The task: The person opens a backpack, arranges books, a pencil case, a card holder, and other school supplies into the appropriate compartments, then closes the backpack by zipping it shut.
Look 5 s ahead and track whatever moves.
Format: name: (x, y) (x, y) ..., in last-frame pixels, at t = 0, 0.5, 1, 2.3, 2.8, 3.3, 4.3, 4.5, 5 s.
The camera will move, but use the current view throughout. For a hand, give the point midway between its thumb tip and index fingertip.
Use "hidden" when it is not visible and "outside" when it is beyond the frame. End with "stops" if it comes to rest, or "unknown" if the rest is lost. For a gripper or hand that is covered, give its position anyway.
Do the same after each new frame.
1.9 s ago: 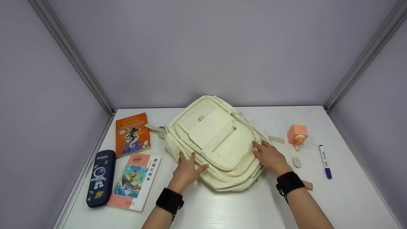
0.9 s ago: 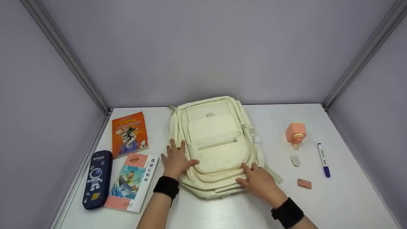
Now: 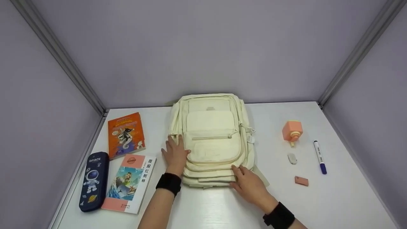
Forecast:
left hand: (187, 141) (217, 161) (217, 163) (211, 155) (211, 155) (210, 156) (213, 160) stops
right hand: (231, 173) (237, 173) (255, 152) (250, 142) (244, 133) (245, 134) (252, 140) stops

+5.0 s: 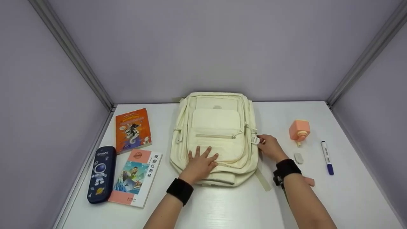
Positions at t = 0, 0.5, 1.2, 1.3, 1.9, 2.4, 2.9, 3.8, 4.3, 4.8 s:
right hand: (257, 141) (258, 140) (260, 149) (261, 154) (259, 167) (257, 166) (259, 170) (245, 175) (245, 172) (246, 172)

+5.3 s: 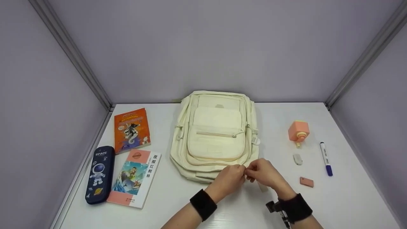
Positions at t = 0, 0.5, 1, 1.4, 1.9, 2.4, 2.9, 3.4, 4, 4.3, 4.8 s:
left hand: (243, 172) (241, 172) (236, 175) (228, 178) (212, 174) (199, 173) (198, 170) (203, 170) (195, 170) (186, 168) (178, 162)
right hand: (245, 172) (246, 165) (245, 167) (245, 165) (248, 162) (251, 162) (248, 166) (227, 164) (233, 162) stops

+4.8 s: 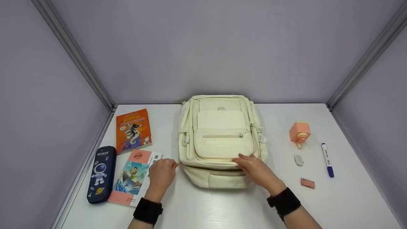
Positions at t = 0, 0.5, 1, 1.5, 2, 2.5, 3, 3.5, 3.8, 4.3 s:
pink and white illustrated book: (135, 178) (135, 178) (135, 178) (135, 178) (135, 178) (135, 178) (136, 178) (140, 178) (145, 176) (147, 175)
left hand: (178, 163) (175, 153) (175, 143) (175, 138) (171, 144) (151, 153) (145, 166) (151, 167) (156, 164) (144, 170)
right hand: (235, 163) (236, 163) (236, 163) (236, 163) (237, 160) (239, 145) (238, 126) (236, 126) (238, 123) (242, 113)

